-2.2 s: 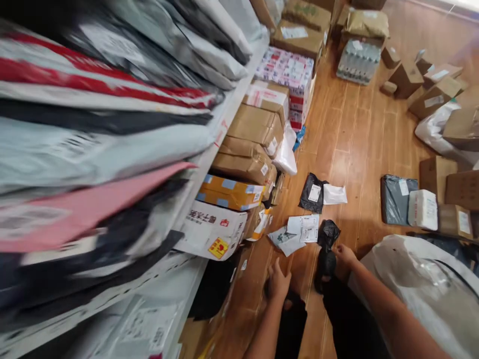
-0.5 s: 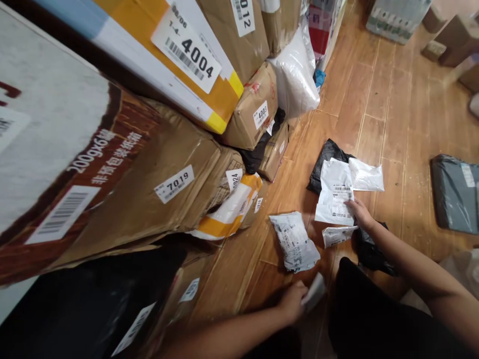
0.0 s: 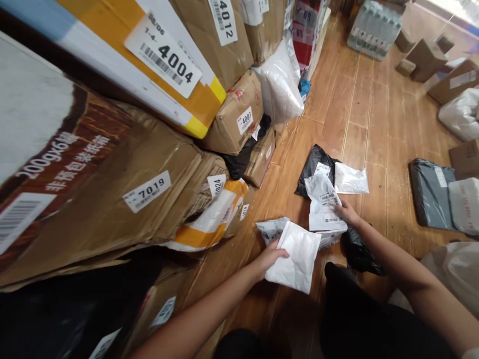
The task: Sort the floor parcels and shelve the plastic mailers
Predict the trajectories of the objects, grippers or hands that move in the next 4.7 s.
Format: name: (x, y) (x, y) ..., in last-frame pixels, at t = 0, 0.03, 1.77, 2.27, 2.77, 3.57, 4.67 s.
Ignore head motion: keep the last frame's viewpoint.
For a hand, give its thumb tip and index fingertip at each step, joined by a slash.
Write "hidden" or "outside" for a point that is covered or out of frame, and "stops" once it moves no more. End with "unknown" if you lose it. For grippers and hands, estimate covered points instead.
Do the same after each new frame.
large black mailer: (314, 168) (314, 168) (292, 248) (292, 241) (266, 245) (289, 257) (274, 271)
small crumpled black mailer: (362, 251) (362, 251) (362, 251) (362, 251) (362, 251) (362, 251) (371, 212)
large pale blue-white mailer: (323, 203) (326, 204) (352, 228) (348, 218) (288, 228) (278, 233) (273, 230)
crinkled grey mailer: (271, 230) (271, 230) (262, 230) (265, 223) (246, 215) (251, 217) hidden
square white mailer: (294, 256) (293, 255) (322, 229) stops
small flat white labelled mailer: (329, 239) (329, 239) (329, 239) (329, 239) (329, 239) (329, 239) (357, 222)
left hand: (286, 257)/(290, 244) (285, 255)/(289, 243) (281, 248)/(270, 246) (278, 237)/(270, 227) (259, 228)/(247, 220) (267, 234)/(261, 232) (267, 234)/(270, 233)
right hand: (332, 209)/(329, 204) (334, 210)/(330, 205) (327, 211)/(328, 205) (350, 215)/(349, 212) (291, 228)/(293, 225) (332, 252)/(334, 232) (364, 205)/(366, 210)

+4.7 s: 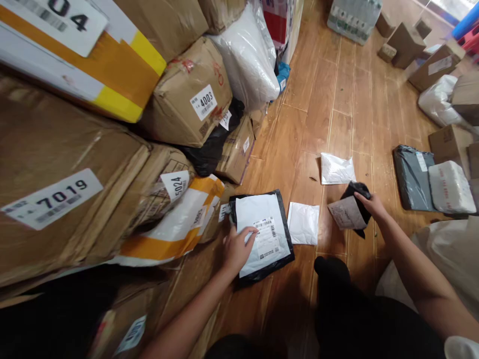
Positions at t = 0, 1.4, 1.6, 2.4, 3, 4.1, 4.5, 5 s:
large black mailer: (280, 261) (280, 261) (280, 261) (280, 261) (280, 261) (280, 261) (280, 261) (268, 266)
small crumpled black mailer: (359, 201) (295, 185) stops
large pale blue-white mailer: (262, 232) (262, 232) (262, 232) (262, 232) (262, 232) (262, 232) (262, 232) (247, 224)
square white mailer: (303, 223) (278, 223) (273, 236) (268, 238) (257, 229) stops
small flat white labelled mailer: (346, 212) (325, 225) stops
padded white mailer: (338, 169) (338, 169) (338, 169) (338, 169) (336, 157) (271, 240) (275, 236) (268, 235)
left hand: (252, 233)/(256, 232) (250, 226)/(256, 229) (251, 224)/(255, 229) (256, 232)/(252, 230) (244, 227)/(242, 226) (256, 234)/(245, 215) (256, 233)/(251, 230) unknown
right hand: (352, 195)/(354, 200) (287, 236)/(290, 240) (276, 257)/(283, 255) (256, 212)/(251, 216) (336, 171)/(335, 169) (262, 254)/(262, 244) (276, 248)/(281, 226) (275, 245)/(275, 218)

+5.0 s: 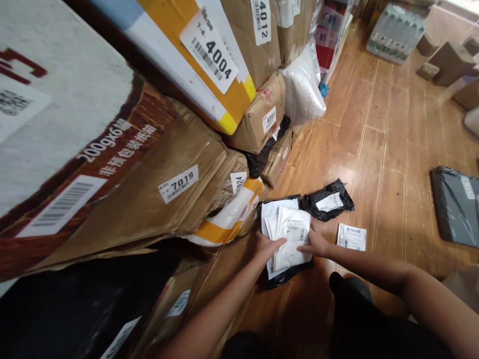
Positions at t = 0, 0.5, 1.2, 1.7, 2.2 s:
small crumpled black mailer: (329, 201) (329, 197) (294, 229) (296, 230) hidden
small flat white labelled mailer: (352, 237) (352, 237) (352, 237) (358, 249) (299, 224)
right hand: (298, 250)/(300, 224) (316, 220)/(323, 203) (301, 263)/(290, 237) (353, 243)/(353, 237) (303, 235)/(308, 227)

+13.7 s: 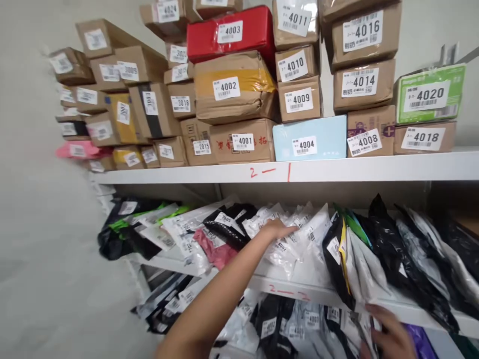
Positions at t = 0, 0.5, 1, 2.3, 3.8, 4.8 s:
small crumpled black mailer: hidden hidden hidden hidden (466, 246) (476, 252)
bunch of white, black and yellow mailers: (346, 254) (336, 251) (344, 248) (343, 249) hidden hidden
left hand: (300, 227)/(281, 225) (296, 241)/(290, 226) (288, 243)/(287, 225) unknown

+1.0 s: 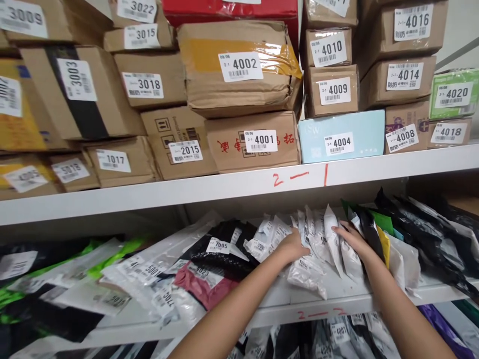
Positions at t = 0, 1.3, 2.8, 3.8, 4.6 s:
right hand: (334, 228)/(335, 221) (387, 270)/(418, 257) (476, 255)/outside (478, 241)/(473, 236) (454, 246)/(461, 234)

